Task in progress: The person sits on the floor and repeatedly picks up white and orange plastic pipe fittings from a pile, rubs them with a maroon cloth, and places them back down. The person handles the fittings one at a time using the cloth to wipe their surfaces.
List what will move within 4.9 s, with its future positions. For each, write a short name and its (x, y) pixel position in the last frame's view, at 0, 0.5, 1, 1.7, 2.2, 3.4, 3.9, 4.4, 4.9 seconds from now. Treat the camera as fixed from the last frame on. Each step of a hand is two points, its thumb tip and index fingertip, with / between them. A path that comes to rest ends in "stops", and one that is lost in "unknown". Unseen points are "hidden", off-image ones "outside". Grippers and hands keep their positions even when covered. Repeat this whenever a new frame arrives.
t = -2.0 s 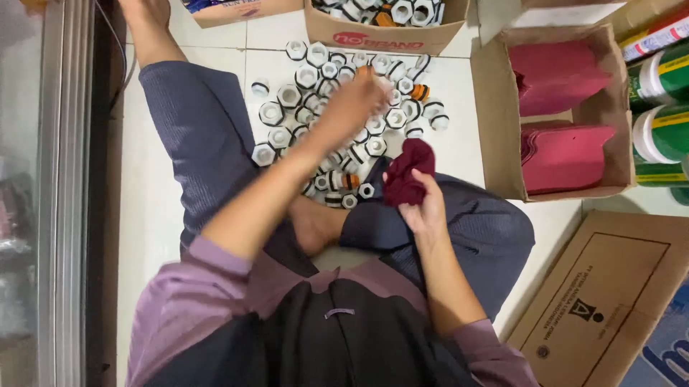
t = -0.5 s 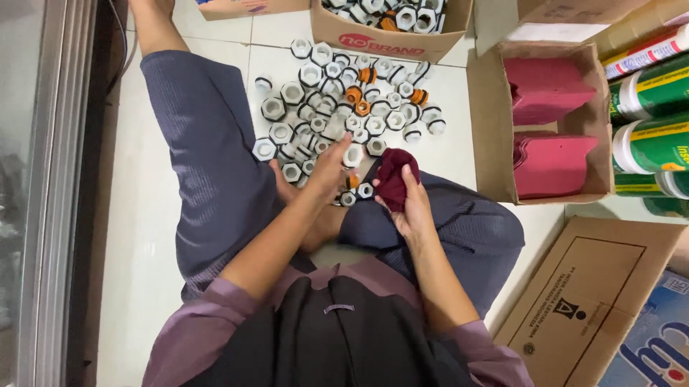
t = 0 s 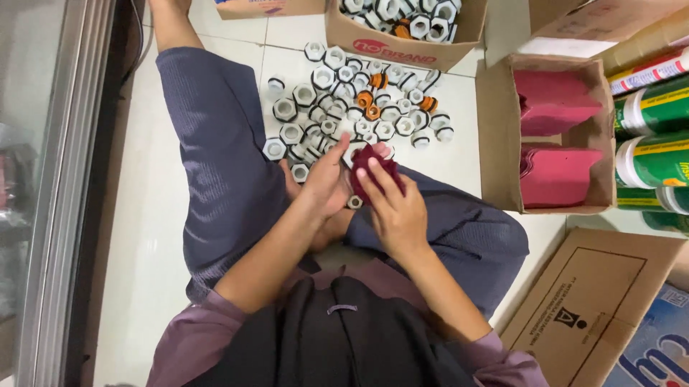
maroon cloth: (374, 172) (378, 165) (379, 172) (421, 160) (417, 164) (389, 186) (377, 187) (372, 181) (385, 170)
large white pipe fitting: (353, 155) hidden hidden (376, 169) (365, 163) (357, 161) (355, 164) (366, 159) hidden
left hand: (350, 128)/(373, 147) (369, 152)/(383, 156) (358, 153)/(379, 157) (362, 150)/(388, 156) (354, 142)/(382, 146) (344, 133)/(365, 152) (338, 143)/(359, 154) (366, 144)/(382, 161) (372, 153)/(385, 165)
right hand: (369, 195)/(358, 173) (372, 183)/(368, 156) (367, 187)/(361, 167) (411, 178)/(411, 154) (416, 186)/(408, 166) (384, 198)/(387, 174) (378, 200)/(373, 193) (368, 202)/(353, 185) (377, 188)/(366, 165)

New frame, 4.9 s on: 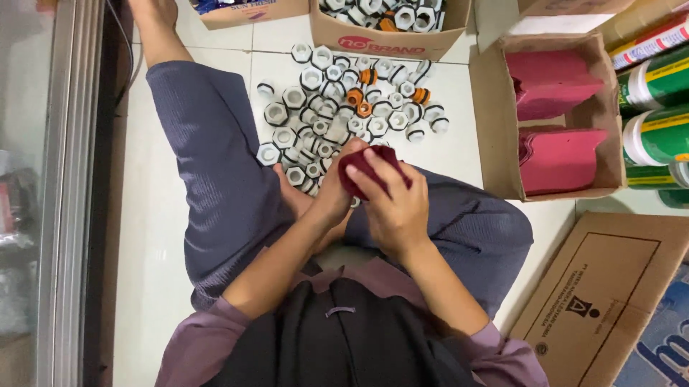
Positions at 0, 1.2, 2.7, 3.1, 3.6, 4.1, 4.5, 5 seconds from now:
maroon cloth: (369, 170) (422, 190) (390, 174) (379, 169) (383, 188) (383, 182) (364, 170) (362, 169)
orange pipe fitting: (355, 184) (355, 184) (373, 161) (374, 160) (375, 159) (346, 162) (352, 181) hidden
left hand: (360, 153)/(374, 164) (378, 152)/(373, 144) (360, 152)/(375, 160) (367, 156)/(379, 148) (359, 147)/(363, 140) (333, 142)/(353, 156) (333, 154)/(357, 165) (346, 148)/(365, 157)
right hand: (363, 189)/(350, 167) (435, 174)/(424, 171) (392, 192)/(374, 180) (389, 170)/(384, 147) (385, 169)/(388, 150) (371, 186)/(378, 162) (366, 183)/(365, 162) (349, 193)/(341, 170)

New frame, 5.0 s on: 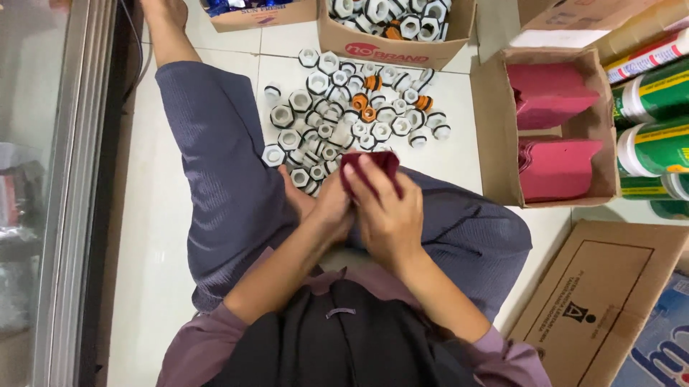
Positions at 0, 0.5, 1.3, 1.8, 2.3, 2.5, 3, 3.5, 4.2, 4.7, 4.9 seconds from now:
maroon cloth: (369, 171) (372, 182) (385, 193) (384, 192) (395, 200) (414, 195) (410, 199) (366, 170) (375, 168) (365, 169) (369, 179)
orange pipe fitting: hidden hidden (368, 171) (372, 164) (386, 66) hidden hidden hidden hidden hidden hidden
white pipe fitting with black ring: hidden hidden hidden hidden (347, 183) (347, 183) hidden hidden hidden (363, 156) (358, 161)
left hand: (353, 151)/(371, 160) (353, 145)/(376, 163) (376, 182)/(359, 165) (360, 164)/(365, 166) (382, 63)/(393, 95) (400, 28)/(397, 32) (345, 188)/(346, 185) (354, 154)/(368, 153) (345, 152)/(358, 160) (348, 143)/(362, 155) (339, 144)/(357, 154)
right hand: (357, 195)/(349, 172) (365, 203)/(352, 183) (392, 181)/(388, 160) (395, 167)/(380, 155) (395, 203)/(385, 184) (418, 195)/(401, 179) (411, 190)/(405, 188) (355, 188)/(346, 165) (372, 185)/(367, 160) (362, 195)/(356, 169) (370, 202)/(358, 182)

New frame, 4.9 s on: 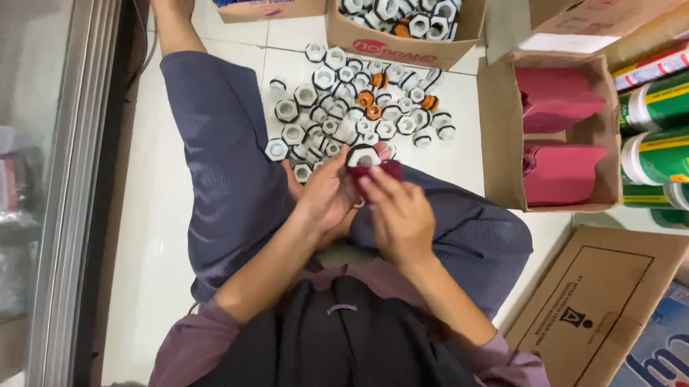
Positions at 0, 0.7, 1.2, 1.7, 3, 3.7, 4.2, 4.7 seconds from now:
maroon cloth: (375, 176) (372, 188) (391, 179) (395, 193) (384, 174) (383, 175) (372, 213) (411, 198)
white pipe fitting with black ring: (363, 158) (369, 152) (379, 176) (385, 169) (358, 163) (359, 163) (359, 163) hidden
left hand: (345, 140)/(362, 151) (353, 147)/(354, 155) (375, 173)/(374, 172) (370, 161)/(380, 155) (357, 140)/(386, 156) (362, 141)/(384, 163) (341, 135)/(359, 146) unknown
right hand: (375, 200)/(363, 179) (377, 205)/(363, 194) (402, 165)/(389, 151) (382, 177)/(386, 161) (364, 197)/(366, 173) (373, 195)/(359, 176) (376, 192)/(362, 190) (417, 196)/(402, 179)

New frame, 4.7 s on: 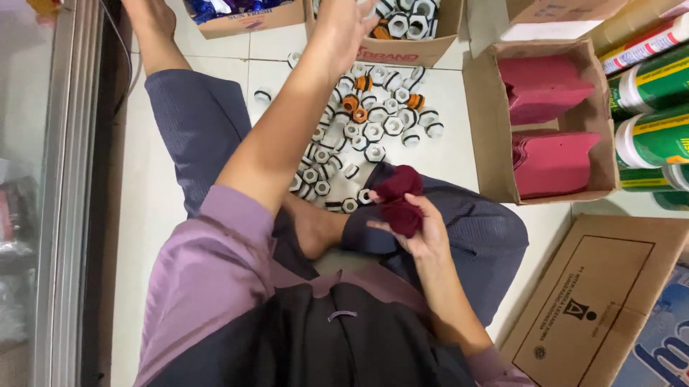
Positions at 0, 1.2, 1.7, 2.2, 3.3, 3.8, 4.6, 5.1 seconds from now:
maroon cloth: (401, 199) (369, 157) (372, 169) (377, 176) (372, 201) (395, 184) (365, 172) (362, 190)
white pipe fitting with black ring: (350, 171) hidden (340, 176) (352, 176) (354, 164) (362, 178) (357, 169) (353, 162)
right hand: (405, 197)/(391, 180) (365, 172)/(375, 149) (374, 191)/(359, 172) (373, 195)/(368, 167) (374, 195)/(376, 174) (371, 185)/(383, 171) (353, 192)/(347, 171) (352, 205)/(349, 181)

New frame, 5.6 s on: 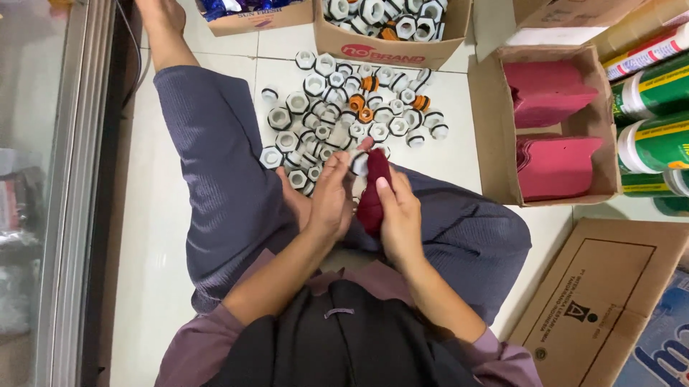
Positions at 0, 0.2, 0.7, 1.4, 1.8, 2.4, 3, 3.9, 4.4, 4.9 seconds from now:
maroon cloth: (374, 190) (376, 212) (414, 201) (411, 202) (360, 170) (383, 161) (369, 198) (399, 182) (381, 175) (383, 177)
white pipe fitting with black ring: (360, 163) (345, 158) hidden hidden hidden hidden hidden hidden hidden hidden
white pipe fitting with black ring: (368, 196) (368, 196) (368, 196) (366, 172) (364, 173) (358, 173) (354, 165) (339, 169) (336, 178) (339, 182)
left hand: (347, 149)/(354, 158) (333, 143)/(340, 149) (387, 74)/(388, 83) (360, 167)/(364, 168) (358, 155)/(370, 155) (363, 144)/(363, 158) (336, 141)/(344, 159) (334, 156)/(358, 162) (365, 189)/(347, 175) (360, 184)/(347, 173)
right hand: (381, 183)/(380, 159) (380, 194)/(366, 198) (420, 192)/(404, 179) (429, 180)/(410, 192) (359, 188)/(350, 163) (370, 187)/(364, 165) (374, 187)/(370, 162) (406, 162)/(408, 147) (392, 165)/(395, 151) (383, 182)/(388, 155)

